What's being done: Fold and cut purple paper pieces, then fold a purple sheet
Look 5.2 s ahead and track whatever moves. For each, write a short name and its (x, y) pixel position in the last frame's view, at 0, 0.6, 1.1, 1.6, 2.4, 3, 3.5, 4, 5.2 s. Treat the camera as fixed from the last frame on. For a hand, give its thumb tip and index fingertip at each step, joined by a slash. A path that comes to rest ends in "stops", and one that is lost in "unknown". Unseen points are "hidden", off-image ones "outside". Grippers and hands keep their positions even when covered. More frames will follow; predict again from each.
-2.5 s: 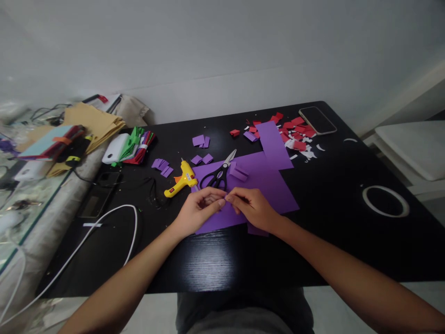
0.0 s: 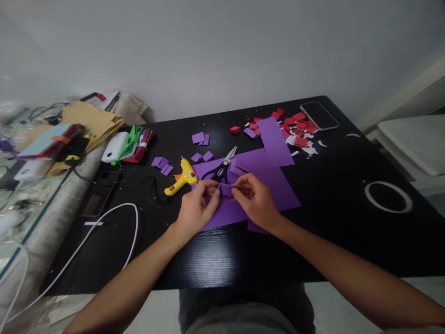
small folded purple paper piece: (225, 189) (226, 190) (226, 190) (224, 190) (225, 189) (228, 191) (226, 193) (223, 192) (157, 162)
left hand: (218, 192)/(218, 186) (220, 193)/(217, 192) (221, 193)/(217, 192) (221, 194)/(217, 193) (221, 194)/(217, 192) (224, 194)/(220, 193) (225, 197)/(221, 188) (222, 194)/(220, 196) (162, 166)/(160, 172)
right hand: (231, 190)/(236, 187) (233, 190)/(231, 190) (235, 190)/(225, 189) (227, 195)/(226, 188) (226, 197)/(224, 188) (222, 200)/(228, 189) (227, 190)/(233, 190) (225, 193)/(231, 195) (257, 164)/(257, 159)

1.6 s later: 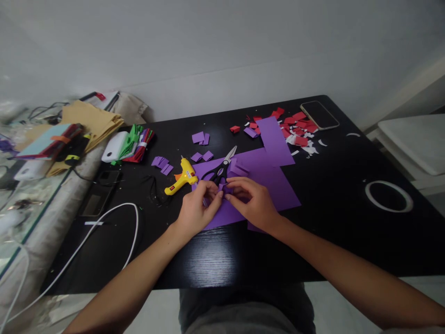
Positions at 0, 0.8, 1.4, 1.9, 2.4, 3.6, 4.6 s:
small folded purple paper piece: (225, 189) (225, 189) (228, 191) (227, 193) (223, 192) (157, 161) (154, 161)
left hand: (221, 194)/(218, 193) (221, 193)/(218, 192) (224, 194)/(221, 193) (225, 197)/(221, 188) (222, 193)/(220, 196) (162, 165)/(160, 171) (187, 170)/(184, 180)
right hand: (227, 195)/(226, 187) (226, 197)/(225, 187) (222, 200)/(228, 188) (227, 190)/(233, 190) (225, 192)/(231, 194) (257, 163)/(257, 159) (271, 160)/(273, 147)

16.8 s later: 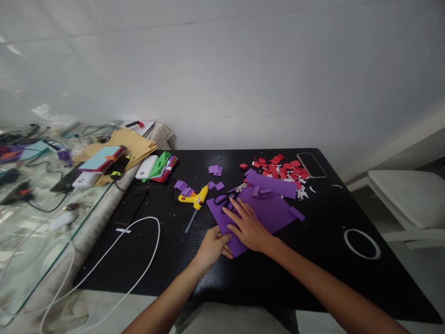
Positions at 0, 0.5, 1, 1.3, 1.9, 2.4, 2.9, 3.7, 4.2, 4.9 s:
large purple paper sheet: (250, 217) (242, 228) (229, 229) (215, 231) (187, 225) (211, 219) (220, 215) (224, 211) (232, 204) (227, 235)
black-handled scissors: (229, 195) (231, 190) (239, 185) stops
left hand: (238, 233)/(232, 233) (230, 242)/(228, 247) (207, 242)/(206, 243) (185, 243)/(185, 247) (149, 247)/(150, 238) (185, 230)/(183, 225) (197, 210)/(194, 216) (199, 211)/(197, 216) (203, 209)/(201, 213) (203, 231)/(201, 240)
right hand: (230, 224)/(223, 209) (235, 208)/(228, 196) (240, 200)/(235, 189) (242, 199)/(237, 188) (238, 205)/(236, 197) (246, 206)/(244, 200) (252, 199)/(252, 195) (261, 206)/(263, 204) (261, 200)/(262, 205) (259, 225)/(266, 233)

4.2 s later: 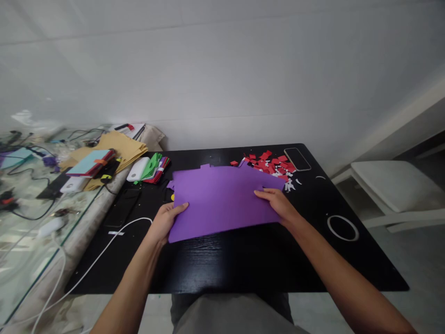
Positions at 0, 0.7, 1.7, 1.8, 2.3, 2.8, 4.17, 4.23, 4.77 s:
large purple paper sheet: (222, 199) (219, 229) (218, 227) (218, 227) (228, 226) (242, 217) (276, 193) (266, 199) (230, 214)
left hand: (195, 206)/(193, 210) (195, 227)/(194, 236) (194, 228)/(194, 229) (194, 229)/(194, 229) (201, 229)/(204, 222) (207, 213)/(214, 211) (230, 194)/(228, 194) (226, 195)/(228, 198) (219, 200)/(223, 197)
right hand: (250, 193)/(251, 198) (248, 217)/(255, 224) (253, 220)/(256, 219) (253, 220)/(256, 219) (263, 219)/(264, 217) (277, 213)/(280, 213) (310, 208)/(308, 208) (302, 210)/(299, 210) (246, 213)/(250, 218)

